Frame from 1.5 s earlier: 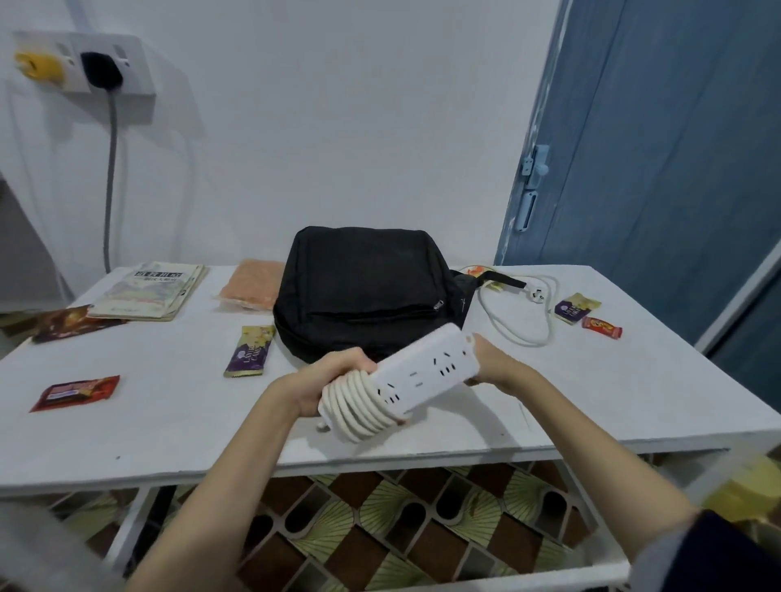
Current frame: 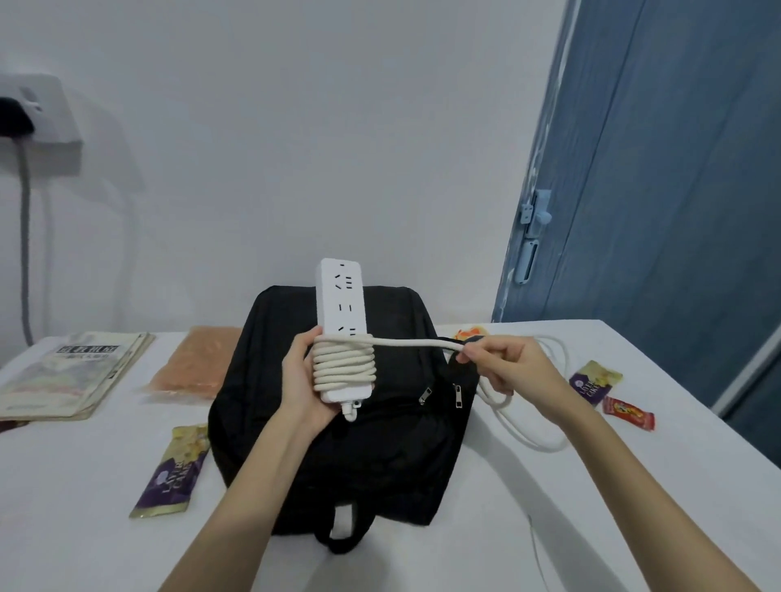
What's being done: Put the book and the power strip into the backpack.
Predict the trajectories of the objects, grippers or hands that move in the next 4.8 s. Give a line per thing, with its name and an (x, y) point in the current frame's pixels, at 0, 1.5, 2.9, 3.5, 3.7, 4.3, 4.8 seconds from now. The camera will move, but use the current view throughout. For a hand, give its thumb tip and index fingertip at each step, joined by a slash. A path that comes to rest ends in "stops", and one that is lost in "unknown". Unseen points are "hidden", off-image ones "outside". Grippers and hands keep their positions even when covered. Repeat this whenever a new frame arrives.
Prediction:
white power strip with cord: (343, 332) (376, 350) (371, 378) (348, 361) (346, 363) (373, 384) (386, 394)
left hand: (326, 327)/(358, 335) (352, 325)/(396, 350) (373, 348)/(378, 376) (297, 345)/(374, 359) (318, 346)/(370, 359) (368, 359)/(402, 396) (396, 370)/(396, 350)
right hand: (465, 346)/(458, 362) (411, 363)/(420, 387) (391, 325)/(402, 348) (417, 344)/(389, 339) (416, 341)/(405, 346) (418, 373)/(471, 362) (411, 334)/(412, 356)

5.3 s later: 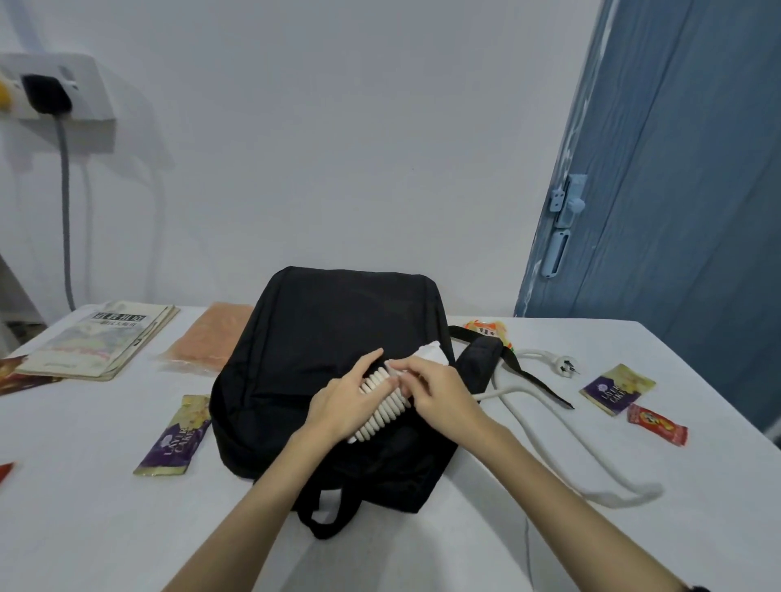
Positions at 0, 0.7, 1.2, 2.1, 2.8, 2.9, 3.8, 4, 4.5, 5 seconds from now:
white power strip with cord: (393, 391) (403, 393) (338, 346) (405, 418) (374, 359) (366, 354) (375, 393) (365, 377) (375, 381) (373, 385)
left hand: (397, 371)/(383, 345) (413, 396)/(409, 369) (329, 320)/(348, 342) (420, 381)/(413, 397) (353, 318)/(408, 354) (345, 315)/(396, 346) (383, 360)/(398, 356) (361, 343)/(380, 360) (360, 342)/(407, 365) (369, 345)/(418, 384)
right hand: (402, 373)/(385, 363) (450, 392)/(450, 397) (475, 331)/(473, 346) (406, 328)/(417, 335) (406, 335)/(403, 344) (430, 340)/(432, 350) (386, 358)/(367, 341) (406, 339)/(398, 336) (417, 346)/(432, 379) (466, 352)/(478, 369)

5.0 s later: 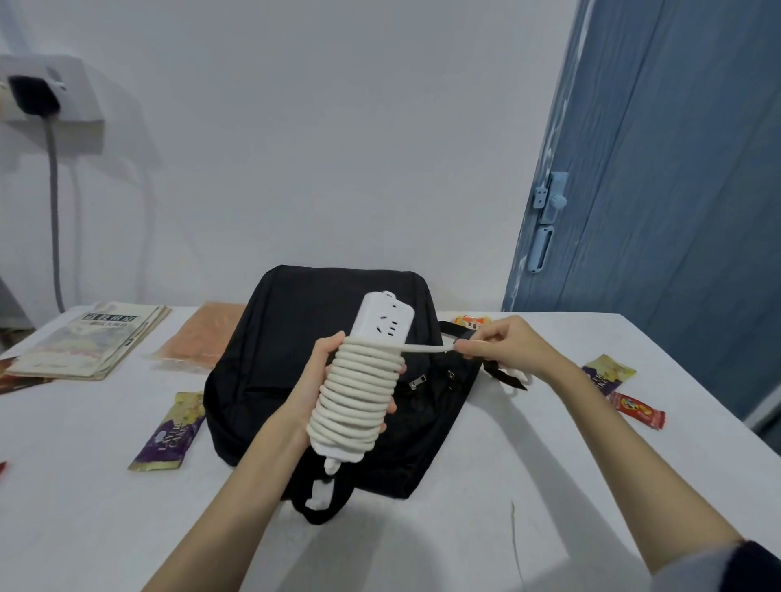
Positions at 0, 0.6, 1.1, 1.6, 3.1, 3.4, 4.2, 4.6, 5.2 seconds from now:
white power strip with cord: (362, 376) (371, 392) (371, 365) (378, 368) (391, 369) (392, 372) (376, 382) (359, 389) (405, 407)
left hand: (358, 336)/(406, 373) (379, 349)/(394, 355) (359, 322)/(400, 349) (354, 315)/(415, 353) (372, 325)/(368, 292) (386, 329)/(371, 284) (373, 322)/(377, 332) (343, 335)/(353, 335) (267, 468)/(281, 443)
right hand: (452, 342)/(464, 359) (389, 323)/(383, 338) (419, 352)/(417, 348) (422, 321)/(414, 323) (401, 322)/(397, 318) (388, 320)/(382, 318) (392, 322)/(379, 331) (362, 321)/(344, 343) (438, 342)/(395, 362)

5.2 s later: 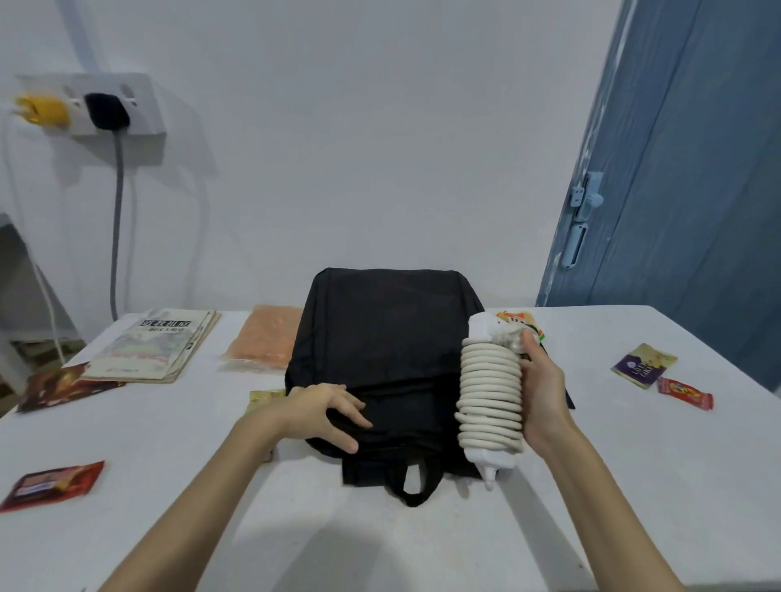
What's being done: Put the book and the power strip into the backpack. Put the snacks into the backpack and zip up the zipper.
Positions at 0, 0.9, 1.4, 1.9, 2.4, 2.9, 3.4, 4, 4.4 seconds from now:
white power strip with cord: (491, 393) (473, 380) (398, 317) (361, 326) (364, 333) stops
black backpack: (390, 372) (399, 372) (407, 331) (406, 331) (405, 352) (398, 349) (397, 333) (409, 363) (409, 363)
stack of worn paperback books: (154, 345) (154, 345) (154, 345) (154, 345) (154, 345) (156, 340) (175, 327) (330, 258) (408, 306)
left hand: (367, 454)/(375, 431) (354, 309)/(341, 299) (359, 223)/(354, 222) (355, 244)/(349, 246) (358, 277)/(352, 263) (178, 352)/(144, 383) (183, 342)/(180, 336) (254, 282)/(273, 267) (331, 291)/(361, 304)
right hand: (521, 331)/(475, 352) (477, 319)/(450, 344) (391, 272)/(380, 295) (364, 297)/(354, 309) (395, 292)/(396, 270) (369, 316)/(362, 282) (373, 325)/(367, 281) (439, 236)/(359, 267) (442, 303)/(433, 296)

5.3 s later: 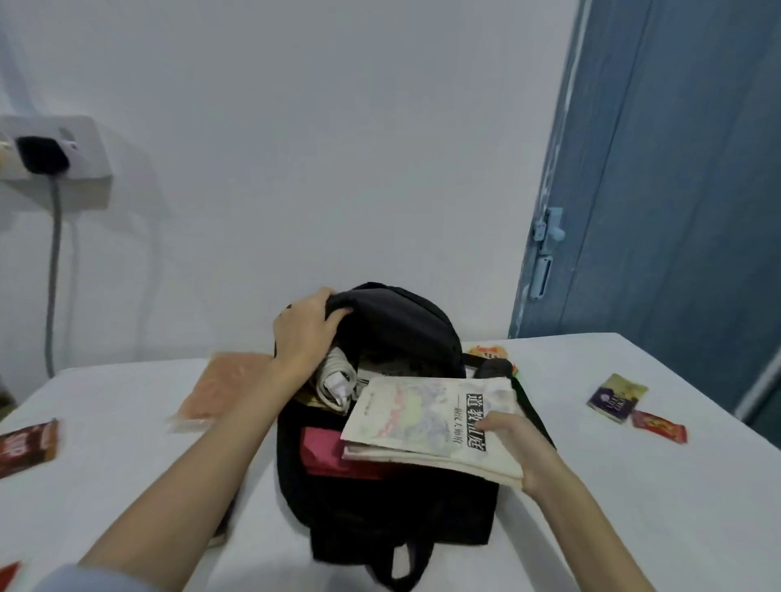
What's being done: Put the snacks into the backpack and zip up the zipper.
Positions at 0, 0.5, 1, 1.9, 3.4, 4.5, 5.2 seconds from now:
black backpack: (388, 421) (382, 421) (377, 423) (378, 418) (395, 429) (361, 425) (354, 421)
stack of worn paperback books: (433, 425) (405, 391) (388, 395) hidden hidden hidden hidden
long purple and gold layer cake packet: (223, 525) (223, 525) (223, 525) (223, 525) (223, 525) (216, 493) (394, 416)
left hand: (345, 300)/(334, 293) (347, 317)/(341, 299) (350, 373)/(303, 302) (390, 532)/(396, 495) (303, 509)/(308, 508) (233, 484)/(195, 457) (336, 412)/(328, 393)
right hand: (471, 431)/(457, 417) (385, 416)/(385, 421) (413, 408)/(412, 415) (494, 422)/(495, 433) (415, 503)/(413, 474) (313, 470)/(312, 471) (398, 406)/(394, 414)

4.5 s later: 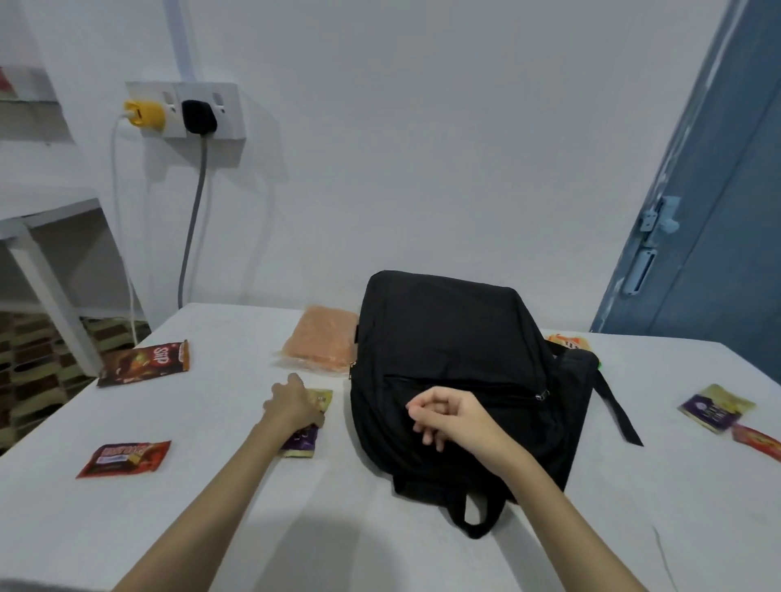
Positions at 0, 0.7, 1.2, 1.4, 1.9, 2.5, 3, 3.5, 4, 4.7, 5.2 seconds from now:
black backpack: (454, 381) (446, 378) (452, 380) (448, 379) (447, 379) (447, 379) (432, 379) (454, 380) (460, 383) (455, 388) (450, 385)
long purple and gold layer cake packet: (306, 424) (477, 381) (457, 417) hidden hidden hidden hidden hidden hidden hidden hidden
orange pack in clear plastic: (321, 338) (321, 338) (321, 338) (321, 338) (326, 339) (361, 279) (526, 399) (485, 411) (458, 366) (481, 355) (481, 355)
left hand: (326, 417)/(295, 389) (431, 366)/(426, 348) (410, 335)/(411, 343) (414, 335)/(415, 340) (317, 348)/(288, 358) (336, 285)/(328, 281) (432, 362)/(432, 374) (398, 349)/(427, 325) (450, 392)/(438, 364) (442, 362)/(447, 340) (460, 374)/(455, 345)
right hand: (408, 413)/(406, 414) (488, 371)/(483, 378) (469, 405)/(468, 401) (475, 360)/(483, 351) (487, 383)/(478, 396) (457, 325)/(435, 343) (538, 396)/(541, 386) (497, 405)/(489, 396) (450, 339)/(445, 338) (670, 402)/(659, 390) (760, 452)/(771, 435)

